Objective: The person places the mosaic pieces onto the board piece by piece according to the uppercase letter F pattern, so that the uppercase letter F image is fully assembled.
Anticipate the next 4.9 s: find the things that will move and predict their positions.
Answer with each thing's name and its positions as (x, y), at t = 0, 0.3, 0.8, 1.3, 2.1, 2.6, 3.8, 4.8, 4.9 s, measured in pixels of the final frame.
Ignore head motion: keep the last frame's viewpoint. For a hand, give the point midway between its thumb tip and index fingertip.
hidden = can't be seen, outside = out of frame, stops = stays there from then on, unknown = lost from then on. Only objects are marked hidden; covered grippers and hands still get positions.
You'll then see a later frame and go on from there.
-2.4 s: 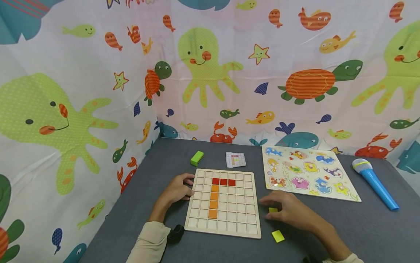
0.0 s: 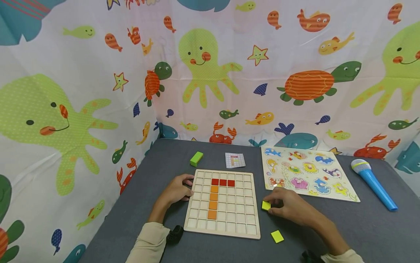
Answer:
yellow square mosaic tile: (266, 206) (260, 205) (249, 203) (238, 201) (225, 199) (222, 197) stops
right hand: (265, 206) (260, 203) (248, 203) (239, 201) (226, 199) (224, 196) (235, 198) (260, 211) (262, 213)

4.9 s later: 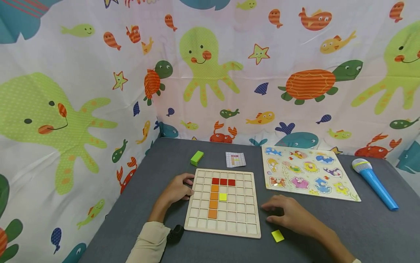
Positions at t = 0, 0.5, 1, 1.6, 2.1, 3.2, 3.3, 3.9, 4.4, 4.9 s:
yellow square mosaic tile: (278, 236) (278, 236) (277, 236) (277, 236) (275, 230) (263, 209) (260, 208) (245, 203) (236, 198) (233, 197)
right hand: (263, 212) (271, 218) (275, 226) (274, 228) (271, 226) (261, 208) (259, 207) (245, 202) (238, 198) (234, 197)

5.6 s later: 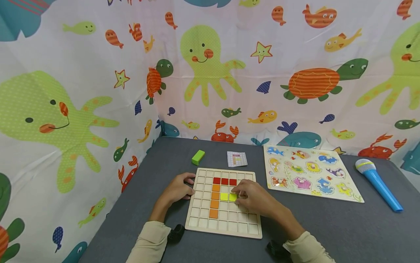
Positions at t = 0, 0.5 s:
right hand: (235, 196) (260, 200)

